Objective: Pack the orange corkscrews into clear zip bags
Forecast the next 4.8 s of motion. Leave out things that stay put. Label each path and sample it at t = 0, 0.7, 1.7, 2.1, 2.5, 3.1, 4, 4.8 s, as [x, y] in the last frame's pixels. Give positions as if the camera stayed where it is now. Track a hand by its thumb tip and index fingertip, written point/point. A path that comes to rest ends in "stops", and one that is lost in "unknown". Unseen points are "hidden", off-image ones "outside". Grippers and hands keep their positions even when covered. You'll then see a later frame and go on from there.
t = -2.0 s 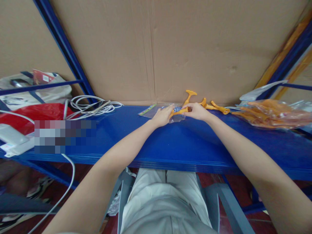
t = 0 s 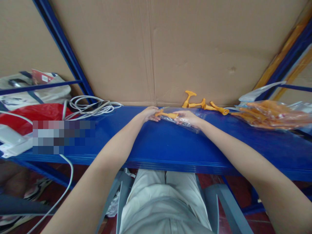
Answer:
clear zip bag with printed header: [175, 117] [176, 114] [161, 113] [160, 113] [160, 113] [160, 113] [163, 115] [171, 118]
orange corkscrew: [167, 115] [165, 117] [156, 117] [156, 117] [156, 117] [156, 117] [158, 118] [164, 121]
orange corkscrew: [219, 109] [219, 109] [219, 109] [218, 108] [218, 107] [210, 98] [182, 111] [174, 116]
left hand: [160, 111]/[159, 109] [162, 111]/[162, 108] [150, 112]/[149, 104] [156, 110]/[156, 104] [157, 111]/[157, 109] [157, 111]/[157, 107] [158, 113]/[159, 107] [167, 116]/[167, 108]
right hand: [173, 120]/[170, 114] [173, 123]/[167, 118] [198, 102]/[197, 99] [215, 113]/[218, 107] [216, 114]/[219, 109] [212, 98]/[212, 95] [187, 111]/[188, 107] [175, 119]/[176, 116]

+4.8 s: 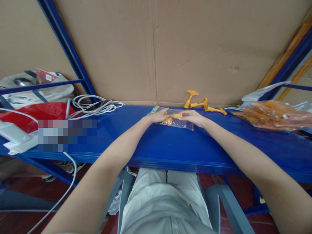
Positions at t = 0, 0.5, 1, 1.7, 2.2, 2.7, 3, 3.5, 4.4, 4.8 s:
orange corkscrew: [165, 121] [169, 122] [169, 123] [171, 124] [169, 121] [163, 119] [163, 119] [163, 119] [160, 122] [161, 122]
orange corkscrew: [175, 116] [175, 114] [173, 114] [174, 115] [172, 114] [165, 112] [165, 112] [165, 112] [164, 115] [165, 115]
orange corkscrew: [216, 110] [216, 110] [216, 110] [216, 110] [216, 110] [216, 110] [214, 109] [207, 111] [198, 107] [187, 114]
left hand: [168, 115]/[169, 108] [173, 117]/[176, 113] [168, 113]/[168, 111] [171, 115]/[170, 113] [169, 114]/[168, 111] [162, 111]/[161, 109] unknown
right hand: [177, 119]/[177, 116] [176, 116]/[179, 117] [174, 117]/[176, 116] [175, 117]/[177, 117] [197, 105]/[195, 107] [209, 112]/[212, 109] [206, 111]/[210, 106] [198, 114]/[200, 111] [198, 111]/[197, 111] [187, 117]/[188, 118]

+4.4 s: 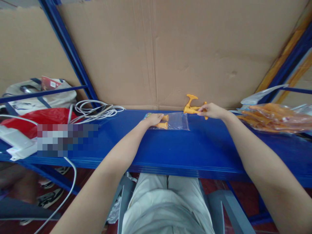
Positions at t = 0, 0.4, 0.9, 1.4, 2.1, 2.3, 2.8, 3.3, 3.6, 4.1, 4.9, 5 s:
clear zip bag with printed header: [168, 121] [169, 121] [170, 122] [172, 120] [171, 120] [172, 120] [175, 123] [174, 122] [174, 123] [173, 121] stops
orange corkscrew: [160, 125] [162, 125] [162, 126] [164, 127] [166, 125] stops
orange corkscrew: [196, 112] [185, 119] [181, 119] [179, 117] [173, 117] [173, 117] [176, 120] [173, 119] [173, 119] [174, 117] stops
left hand: [162, 114]/[163, 116] [164, 115]/[166, 116] [165, 115]/[167, 116] [166, 114]/[168, 115] [164, 111]/[164, 112] [162, 111]/[161, 111] [166, 115]/[165, 113] [163, 112]/[162, 111] [163, 113]/[164, 109] [164, 115]/[166, 114] [168, 116]/[169, 119] [169, 117]/[169, 119]
right hand: [197, 114]/[197, 114] [187, 120]/[188, 121] [186, 120]/[184, 121] [182, 118]/[181, 119] [180, 118]/[178, 113] [180, 119]/[182, 116] [181, 117]/[185, 119] [180, 120]/[180, 117] [177, 123]/[178, 115] [178, 122]/[180, 123] [173, 125]/[169, 122] [173, 125]/[169, 122]

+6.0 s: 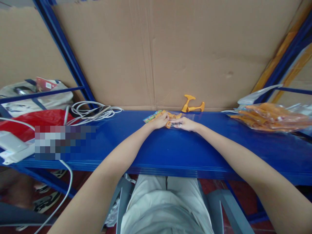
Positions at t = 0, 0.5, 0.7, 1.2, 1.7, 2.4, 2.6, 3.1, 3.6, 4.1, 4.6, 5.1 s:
clear zip bag with printed header: [169, 120] [165, 119] [164, 119] [161, 118] [163, 119] [163, 119] [164, 118] [164, 118] [166, 118] [167, 118] [170, 118] [172, 117]
orange corkscrew: [167, 124] [162, 123] [161, 123] [159, 122] [162, 123] [162, 122] [162, 122] [162, 122] [159, 122] [160, 122] [164, 121] [166, 121]
orange corkscrew: [174, 116] [168, 116] [167, 116] [164, 115] [166, 116] [166, 116] [166, 116] [166, 115] [165, 115] [166, 115] [167, 114] [168, 114]
orange corkscrew: [196, 108] [196, 108] [196, 108] [196, 108] [196, 108] [196, 108] [197, 111] [199, 118] [201, 120] [195, 114] [187, 120] [184, 118]
left hand: [168, 117]/[168, 120] [162, 120]/[163, 120] unknown
right hand: [171, 127]/[167, 124] [200, 107]/[195, 108] [201, 110]/[198, 107] [194, 113]/[192, 108] [193, 112]/[193, 107] [192, 110]/[188, 107] [193, 113]/[188, 111] [196, 120]/[190, 116] [204, 121]/[204, 121] [201, 117]/[199, 118] [193, 121]/[191, 123] [189, 120]/[187, 121]

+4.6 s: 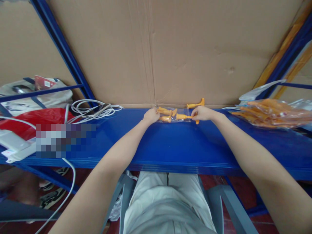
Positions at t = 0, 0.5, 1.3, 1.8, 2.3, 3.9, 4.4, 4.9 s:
clear zip bag with printed header: [171, 115] [173, 115] [175, 115] [174, 115] [176, 116] [164, 114] stops
orange corkscrew: [187, 117] [184, 115] [181, 115] [176, 116] [174, 116] [164, 115] stops
orange corkscrew: [196, 105] [196, 105] [196, 105] [196, 105] [196, 105] [194, 108] [198, 113] [202, 117]
left hand: [157, 112]/[157, 113] [161, 115]/[161, 112] [163, 113]/[163, 112] [159, 110]/[162, 110] [165, 113]/[168, 115] [159, 113]/[162, 114] [161, 112]/[164, 111] [154, 109]/[153, 109]
right hand: [193, 119]/[191, 121] [190, 117]/[188, 118] [187, 117]/[184, 117] [185, 117]/[186, 114] [183, 117]/[181, 116] [191, 111]/[190, 109] [196, 116]/[193, 114] [205, 120]/[203, 118]

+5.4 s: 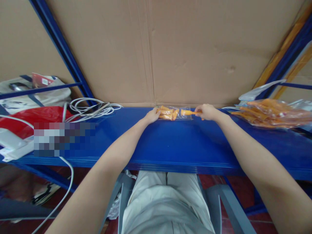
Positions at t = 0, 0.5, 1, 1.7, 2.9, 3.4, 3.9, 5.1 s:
clear zip bag with printed header: [173, 113] [176, 114] [177, 115] [177, 115] [172, 116] [172, 117] [172, 117] [169, 121]
orange corkscrew: [192, 113] [189, 113] [187, 117] [186, 116] [178, 116] [175, 116] stops
left hand: [160, 111]/[159, 111] [163, 111]/[165, 111] [165, 111]/[168, 108] [172, 113]/[175, 111] [173, 108]/[174, 110] [158, 105]/[158, 109] [166, 110]/[162, 111] [162, 109]/[161, 111]
right hand: [197, 114]/[194, 114] [192, 115]/[190, 115] [186, 118]/[186, 119] [189, 113]/[191, 115] [182, 114]/[183, 114] [182, 115]/[183, 114] [180, 116]/[182, 119] [189, 108]/[192, 110]

